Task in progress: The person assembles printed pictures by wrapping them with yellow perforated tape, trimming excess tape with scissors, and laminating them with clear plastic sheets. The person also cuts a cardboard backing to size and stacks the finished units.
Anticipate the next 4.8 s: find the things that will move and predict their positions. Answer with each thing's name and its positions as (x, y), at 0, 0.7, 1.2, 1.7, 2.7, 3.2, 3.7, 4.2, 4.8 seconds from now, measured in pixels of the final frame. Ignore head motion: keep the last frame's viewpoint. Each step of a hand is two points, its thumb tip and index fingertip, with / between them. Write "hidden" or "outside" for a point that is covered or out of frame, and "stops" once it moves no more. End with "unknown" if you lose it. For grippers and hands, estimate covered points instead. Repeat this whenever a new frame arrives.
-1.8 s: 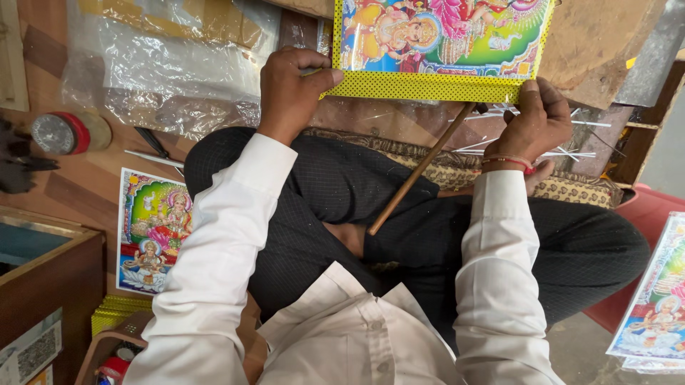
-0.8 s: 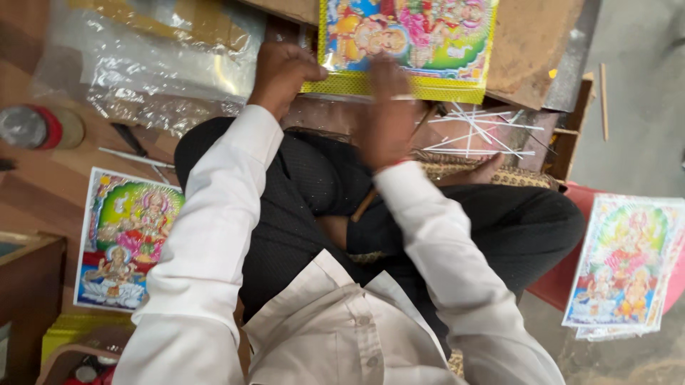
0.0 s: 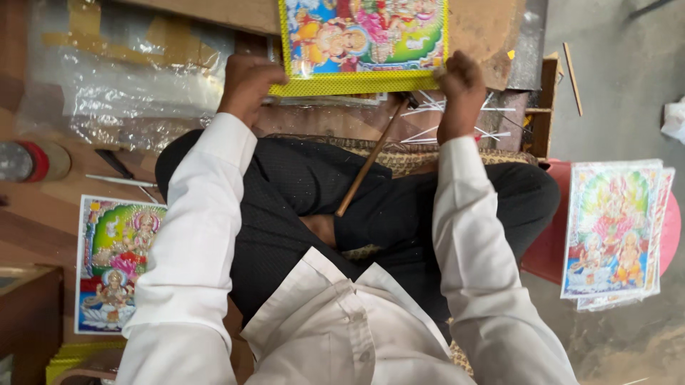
deity picture board with yellow taped border: (364, 30) (383, 31) (394, 22) (394, 22) (394, 22) (394, 22) (469, 34) (535, 18) outside
roll of yellow dotted tape: hidden hidden hidden hidden (300, 72) outside stops
orange-handled scissors: hidden (484, 294) (483, 304) (360, 183) (337, 151) (486, 300) stops
left hand: (284, 77)/(283, 77) (302, 73)/(304, 72) (320, 74)/(322, 72) (321, 69)/(322, 70) (305, 49)/(304, 62) (298, 22)/(288, 23) (419, 83)/(420, 87) (430, 3)/outside outside
right hand: (441, 74)/(456, 53) (478, 282)/(489, 277) (489, 280)/(496, 271) (370, 186)/(347, 187) (333, 169)/(332, 151) (486, 297)/(504, 285) (439, 167)/(452, 143) (511, 95)/(521, 77) outside

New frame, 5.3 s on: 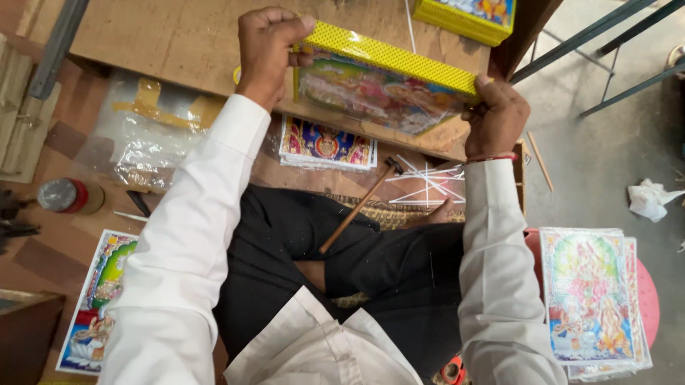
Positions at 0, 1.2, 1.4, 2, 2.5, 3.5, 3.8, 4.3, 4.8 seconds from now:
deity picture board with yellow taped border: (385, 88) (361, 88) (361, 89) (362, 87) (386, 98) (392, 110) (414, 179) (396, 165) (365, 116)
left hand: (307, 19)/(305, 28) (322, 18)/(305, 22) (323, 23)/(310, 20) (313, 26)/(302, 15) (353, 51)/(365, 50) (315, 7)/(313, 11) (405, 56)/(401, 57) (336, 15)/(328, 16) (303, 65)/(291, 45)
right hand: (484, 78)/(479, 86) (413, 96)/(414, 64) (389, 84)/(387, 61) (393, 76)/(389, 58) (407, 75)/(404, 57) (484, 98)/(488, 95) (435, 123)/(441, 98) (464, 166)/(461, 162) (428, 164)/(417, 165)

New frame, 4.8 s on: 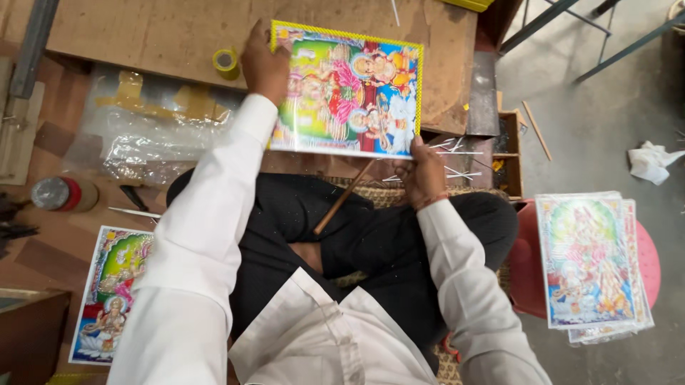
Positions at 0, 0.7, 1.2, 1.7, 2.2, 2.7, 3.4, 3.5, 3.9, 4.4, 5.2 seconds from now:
deity picture board with yellow taped border: (345, 93) (338, 81) (340, 87) (347, 98) (347, 98) (347, 98) (347, 98) (347, 98) (347, 98) (346, 106) (349, 106)
roll of yellow dotted tape: (226, 63) (226, 63) (226, 71) (274, 83) (347, 163) (344, 164) (266, 147) (268, 146) (266, 146) (270, 145) hidden
left hand: (282, 47)/(268, 27) (286, 116)/(289, 114) (240, 85)/(216, 65) (278, 105)/(269, 94) (343, 179)/(341, 164) (353, 178)/(336, 175) (283, 151)/(268, 146) (283, 148)/(273, 140) (280, 146)/(275, 142) (287, 148)/(280, 142) (287, 139)/(282, 138)
right hand: (417, 139)/(407, 142) (402, 129)/(398, 130) (403, 130)/(397, 134) (405, 139)/(402, 137) (377, 164)/(366, 155) (359, 164)/(360, 164) (426, 150)/(423, 154) (426, 149)/(424, 152) (423, 145)/(422, 151) (427, 142)/(427, 149) (427, 138)/(425, 145)

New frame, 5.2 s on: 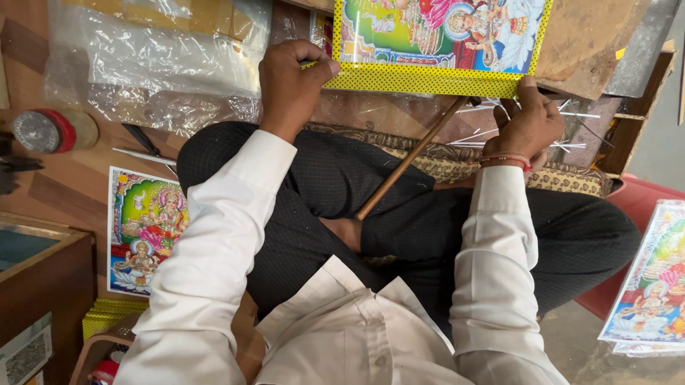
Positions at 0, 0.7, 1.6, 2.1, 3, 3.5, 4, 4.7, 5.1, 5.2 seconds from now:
deity picture board with yellow taped border: (441, 32) (441, 25) (438, 16) (458, 9) (469, 9) stops
orange-handled scissors: hidden hidden hidden (513, 313) (561, 312) (384, 160) (380, 157) (377, 159) (599, 309) (534, 314)
left hand: (335, 66)/(327, 62) (334, 59)/(331, 57) (331, 51)/(328, 50) (349, 53)/(351, 48) (371, 59)/(369, 59) (369, 56)/(369, 56) (367, 56)/(365, 58) (352, 34)/(356, 32) outside outside
right hand: (532, 79)/(525, 88) (542, 82)/(552, 71) (464, 104)/(529, 46) (514, 300)/(535, 288) (548, 340)/(544, 298) (384, 167)/(373, 156) (377, 165)/(370, 148) (369, 175)/(370, 155) (554, 306)/(586, 306) (521, 312)/(546, 307)

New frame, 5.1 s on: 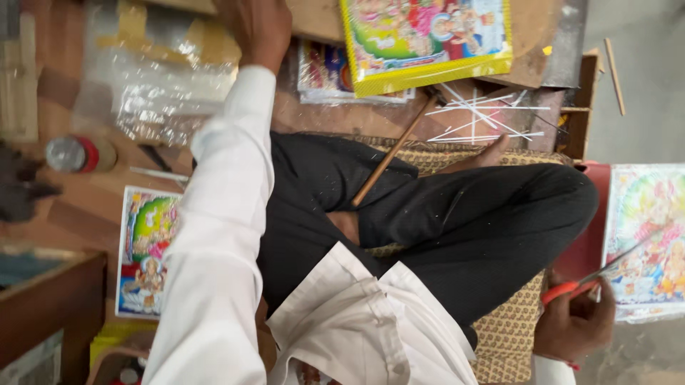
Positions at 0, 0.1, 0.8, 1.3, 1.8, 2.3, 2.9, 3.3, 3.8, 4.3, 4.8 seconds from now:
deity picture board with yellow taped border: (426, 30) (426, 30) (507, 41) outside outside outside outside outside outside outside outside
orange-handled scissors: (589, 278) (535, 301) (502, 310) stops
left hand: outside (309, 3)/outside (463, 113)/(468, 112) outside outside outside outside outside outside outside outside
right hand: (548, 283)/(577, 278) (522, 301)/(544, 293) (500, 106)/(501, 100) (576, 24)/outside outside outside outside outside outside outside outside

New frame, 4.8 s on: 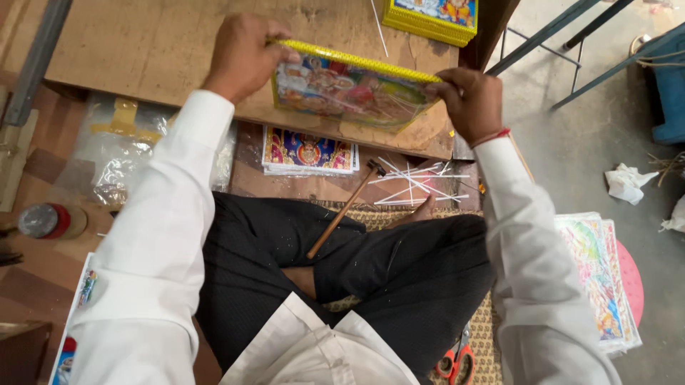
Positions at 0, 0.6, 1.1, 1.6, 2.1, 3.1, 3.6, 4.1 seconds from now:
deity picture board with yellow taped border: (353, 88) (355, 83) (361, 164) (373, 170) (371, 115) (371, 121) (409, 97) (451, 78)
left hand: (294, 53)/(288, 40) (284, 22)/(279, 10) (312, 44)/(304, 44) (314, 97)/(285, 70) (348, 160)/(346, 146) (330, 152)/(336, 146) (362, 138)/(350, 110) (442, 163)/(426, 115)
right hand: (430, 85)/(437, 77) (431, 75)/(437, 66) (474, 137)/(458, 135) (488, 174)/(466, 171) (460, 182)/(456, 171) (438, 181)/(431, 171) (460, 150)/(456, 137) (459, 163)/(481, 145)

